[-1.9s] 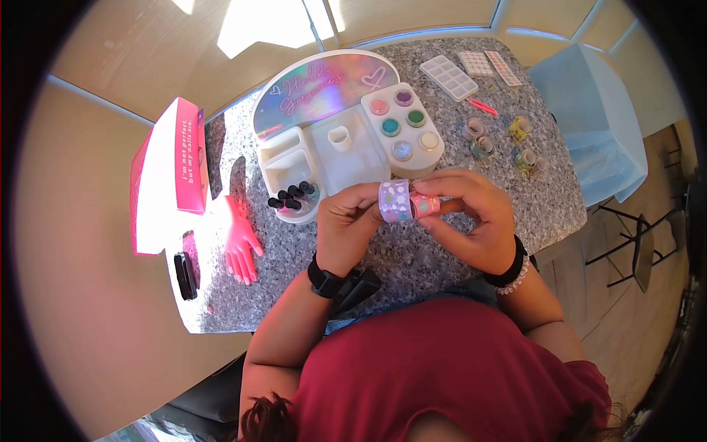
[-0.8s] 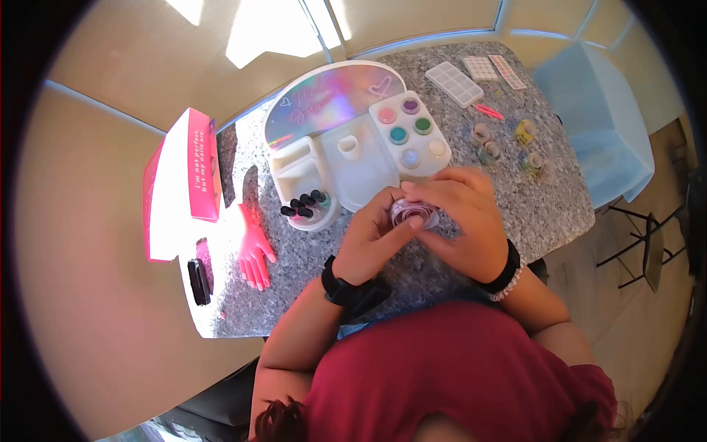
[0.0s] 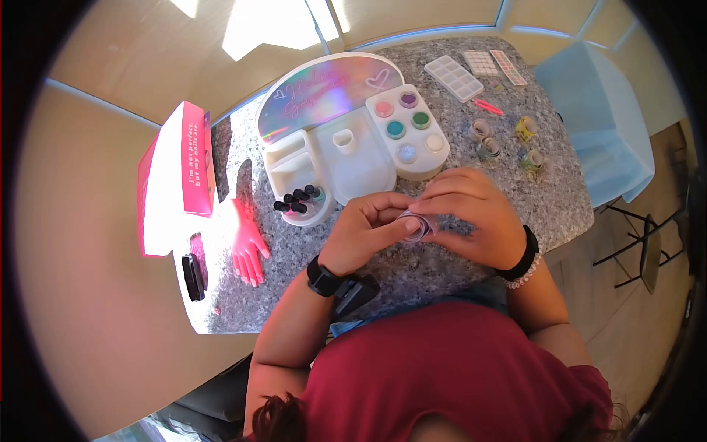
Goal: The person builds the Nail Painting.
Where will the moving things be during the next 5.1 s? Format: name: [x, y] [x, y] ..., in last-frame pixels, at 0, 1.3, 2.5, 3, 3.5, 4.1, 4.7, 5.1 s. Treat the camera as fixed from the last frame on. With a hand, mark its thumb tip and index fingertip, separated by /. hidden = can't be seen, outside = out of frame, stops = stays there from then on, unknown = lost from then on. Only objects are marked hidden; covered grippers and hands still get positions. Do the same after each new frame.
purple patterned sticker roll: [416, 225] [417, 231] [420, 231] [480, 112] [480, 93] [393, 183] [426, 176] [390, 179]
white and pink pastel sticker roll: [479, 129] [479, 129] [479, 129] [472, 125] [464, 121] [373, 187] [377, 200] [367, 192]
left hand: [412, 219]/[420, 203] [417, 226]/[426, 207] [409, 225]/[425, 209] [373, 182]/[408, 183] [378, 188]/[406, 184] [373, 191]/[383, 176] [374, 198]/[380, 185] [370, 194]/[369, 177]
right hand: [430, 235]/[420, 209] [422, 235]/[433, 232] [433, 241]/[428, 220] [475, 117]/[484, 100] [476, 93]/[478, 82] [398, 204]/[385, 160] [417, 205]/[406, 154] [397, 194]/[378, 163]

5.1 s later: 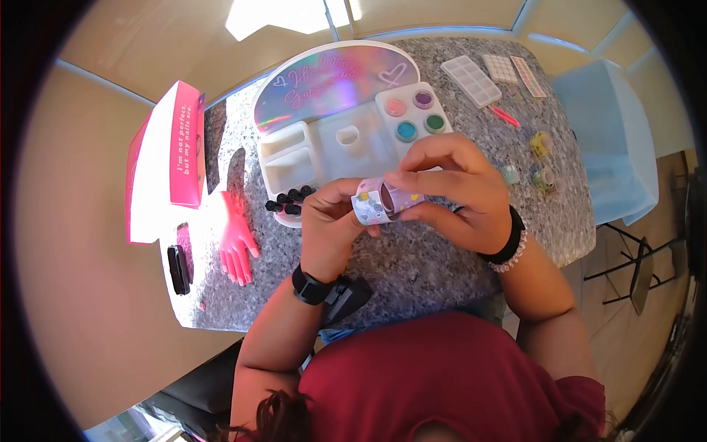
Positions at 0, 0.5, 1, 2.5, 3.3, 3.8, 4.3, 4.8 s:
white and pink pastel sticker roll: [372, 203] [375, 205] [383, 203] [399, 221] [400, 199] [485, 194] [523, 160] [386, 186]
teal patterned sticker roll: [509, 173] [509, 173] [509, 173] [509, 173] [509, 173] [509, 175] [509, 177] [379, 214]
left hand: [374, 204]/[375, 185] [385, 209]/[378, 185] [372, 208]/[371, 176] [403, 255]/[395, 194] [401, 219]/[381, 184] [432, 264]/[418, 194] [397, 205]/[407, 191] [377, 196]/[379, 182]
right hand: [407, 211]/[392, 177] [414, 207]/[415, 188] [407, 212]/[405, 178] [402, 212]/[375, 167] [425, 192]/[438, 154] [475, 201]/[486, 179] [526, 162]/[537, 138] [415, 167]/[406, 107]

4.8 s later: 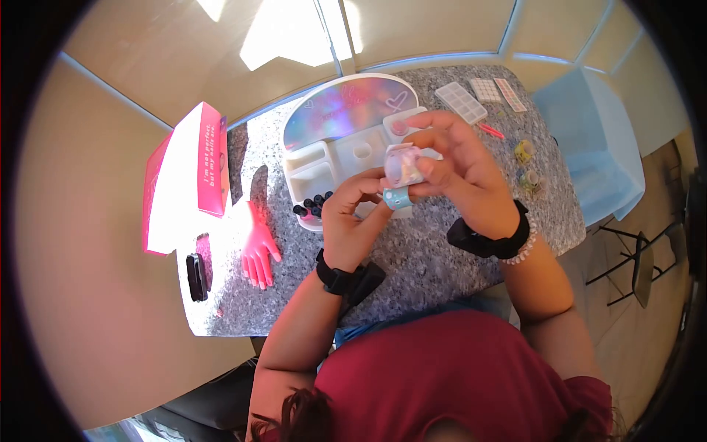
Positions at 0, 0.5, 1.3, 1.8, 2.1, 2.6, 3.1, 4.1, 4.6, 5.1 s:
white and pink pastel sticker roll: [404, 166] [385, 152] [391, 164] [401, 170] [401, 179] [401, 194] [401, 208] [398, 197] hidden hidden
teal patterned sticker roll: [397, 198] [388, 198] [373, 180] [387, 181] [386, 183] [398, 196] [395, 225] [399, 212] [374, 197] [375, 185]
left hand: [391, 193]/[392, 182] [387, 198]/[388, 178] [370, 181]/[368, 167] [380, 192]/[367, 176] [381, 194]/[363, 177] [395, 204]/[392, 170] [407, 218]/[398, 194] [402, 215]/[393, 191] [390, 212]/[360, 178] [386, 203]/[359, 168]
right hand: [421, 157]/[412, 119] [402, 148]/[391, 111] [404, 173]/[402, 138] [412, 178]/[396, 154] [402, 179]/[385, 160] [411, 174]/[393, 174] [407, 206]/[377, 191] [397, 180]/[386, 189] [422, 151]/[416, 158] [437, 147]/[426, 152]

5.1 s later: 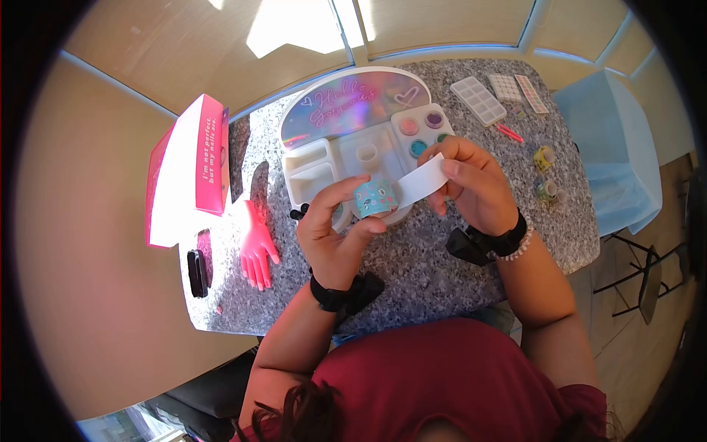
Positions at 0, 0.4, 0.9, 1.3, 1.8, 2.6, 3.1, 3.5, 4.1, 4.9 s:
teal patterned sticker roll: [376, 198] [378, 204] [332, 168] [304, 188] stops
yellow patterned sticker roll: [545, 157] [545, 157] [545, 157] [545, 157] [545, 157] [541, 146] [476, 226] stops
white sticker roll with pink dots: hidden hidden hidden hidden hidden hidden hidden [569, 188] [559, 189] [551, 186]
left hand: [387, 218]/[358, 178] [393, 212]/[375, 181] [242, 226]/[236, 177] [213, 197]/[233, 170] [208, 205]/[222, 172] [264, 222]/[282, 187] [414, 233]/[425, 224] [413, 227]/[424, 223] [411, 230]/[423, 224] [417, 236]/[429, 229]
right hand: [448, 158]/[435, 163] [408, 220]/[397, 197] [335, 181]/[329, 160] [300, 194]/[302, 176] [311, 178]/[315, 164] [544, 158]/[550, 154] [535, 216]/[538, 193] [568, 197]/[572, 183] [563, 191]/[556, 179] [545, 192]/[546, 177]

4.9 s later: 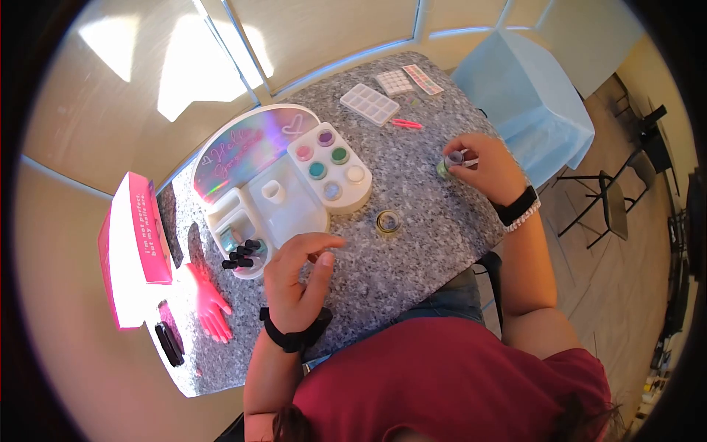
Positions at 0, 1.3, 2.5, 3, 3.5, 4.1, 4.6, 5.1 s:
yellow patterned sticker roll: [388, 222] hidden hidden hidden hidden [331, 219] [292, 240] [289, 239]
green patterned sticker roll: [445, 167] [280, 215] [285, 219] [318, 229] [369, 220] [352, 190] [295, 216] [299, 217]
white sticker roll with pink dots: [456, 158] [302, 198] [300, 222] hidden hidden hidden hidden hidden
left hand: [325, 251]/[335, 241] [266, 226]/[284, 218] [273, 225]/[274, 203] [304, 235]/[279, 203] [345, 254]/[326, 220] [301, 238]/[299, 224] [285, 240]/[279, 223] [291, 239]/[278, 215]
right hand: [453, 166]/[449, 151] [305, 214]/[301, 185] [303, 234]/[299, 208] [320, 246]/[298, 211] [366, 237]/[354, 208] [350, 208]/[349, 150] [298, 235]/[278, 193] [305, 230]/[289, 208]

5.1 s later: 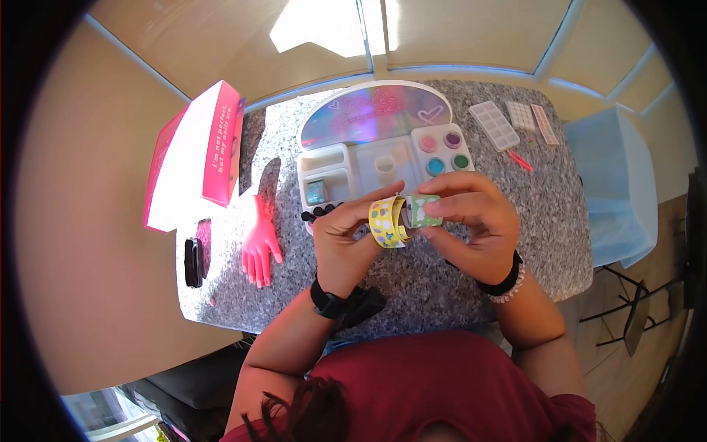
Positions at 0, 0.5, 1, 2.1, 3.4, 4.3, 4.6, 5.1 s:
yellow patterned sticker roll: [388, 221] [387, 204] [401, 223] [344, 188] [329, 190] [336, 189] stops
green patterned sticker roll: [423, 210] [408, 208] [408, 223] hidden hidden hidden hidden hidden
clear plastic compartment case: [494, 126] [494, 126] [494, 126] [494, 126] [494, 126] [494, 125] [494, 125] [470, 92]
left hand: [398, 224]/[396, 196] [382, 204]/[379, 178] [406, 224]/[403, 199] [218, 210]/[273, 136] [273, 162]/[306, 143] [256, 160]/[282, 153] [263, 159]/[283, 151] [288, 158]/[299, 157]
right hand: [427, 226]/[430, 201] [414, 227]/[410, 198] [412, 232]/[403, 199] [380, 184]/[376, 169] [338, 187]/[335, 173] [456, 114]/[461, 106] [499, 144]/[519, 129] [505, 123]/[515, 89]

